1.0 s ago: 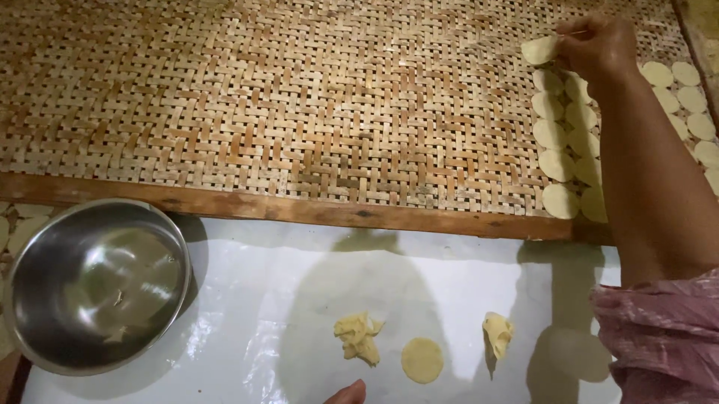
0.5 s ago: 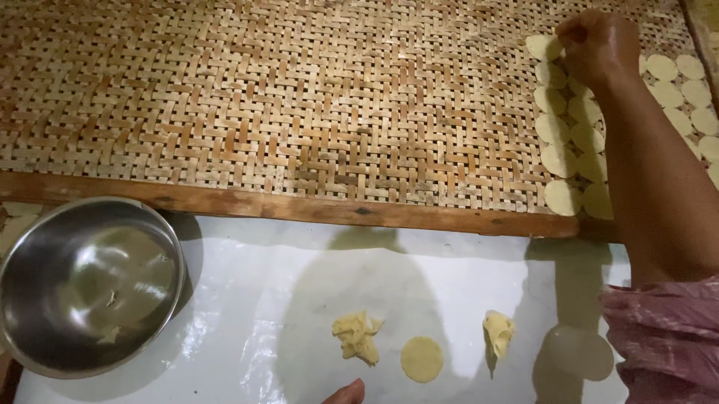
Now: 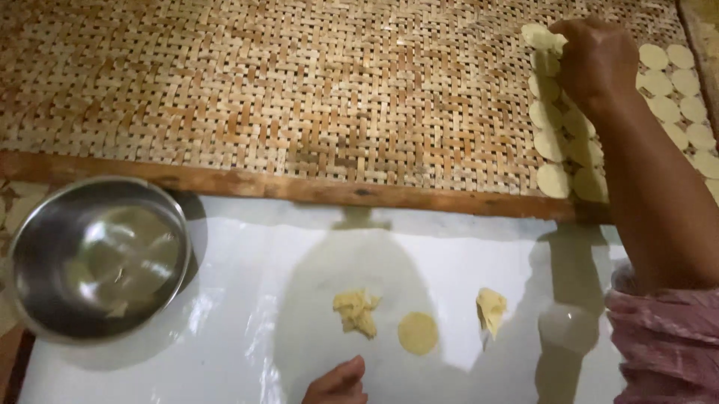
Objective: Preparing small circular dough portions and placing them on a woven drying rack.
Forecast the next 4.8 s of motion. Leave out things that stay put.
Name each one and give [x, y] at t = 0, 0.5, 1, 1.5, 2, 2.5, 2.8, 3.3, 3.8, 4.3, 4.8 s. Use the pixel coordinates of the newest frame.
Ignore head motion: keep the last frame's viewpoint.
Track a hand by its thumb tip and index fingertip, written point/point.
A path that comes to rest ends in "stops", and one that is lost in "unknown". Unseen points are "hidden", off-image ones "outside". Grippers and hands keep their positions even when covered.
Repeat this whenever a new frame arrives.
flat round dough disc: [418, 333] [418, 333] [418, 333] [404, 333] [411, 311] [399, 399] outside [398, 402] [405, 361] [475, 161] [498, 163]
left hand: outside/[342, 395] outside outside/[370, 387] [369, 402]/[380, 377] [374, 400]/[385, 376] outside/[345, 354] outside/[359, 364] outside/[378, 363] outside/[378, 360] outside/[378, 364] outside/[379, 367]
right hand: [567, 45]/[555, 30] [481, 263]/[466, 247] [441, 328]/[435, 310] [415, 337]/[416, 328] [429, 304]/[421, 294] [418, 380]/[397, 371] [417, 386]/[391, 372] [423, 377]/[396, 357] [425, 355]/[409, 329] [497, 151]/[491, 138] [517, 156]/[512, 149]

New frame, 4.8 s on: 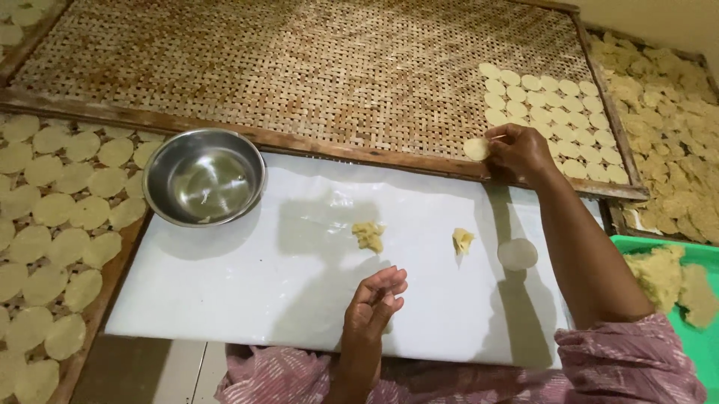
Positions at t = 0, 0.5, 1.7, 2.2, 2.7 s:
ragged lump of dough scraps: [367, 236] [367, 236] [365, 233] [414, 254] [457, 271]
left hand: [392, 294]/[394, 273] [393, 294]/[395, 272] [344, 289]/[348, 274] [351, 292]/[352, 275] [359, 287]/[360, 270]
right hand: [490, 143]/[486, 139] [492, 142]/[485, 139] [372, 239]/[358, 221] [411, 266]/[407, 249] [464, 275]/[461, 256]

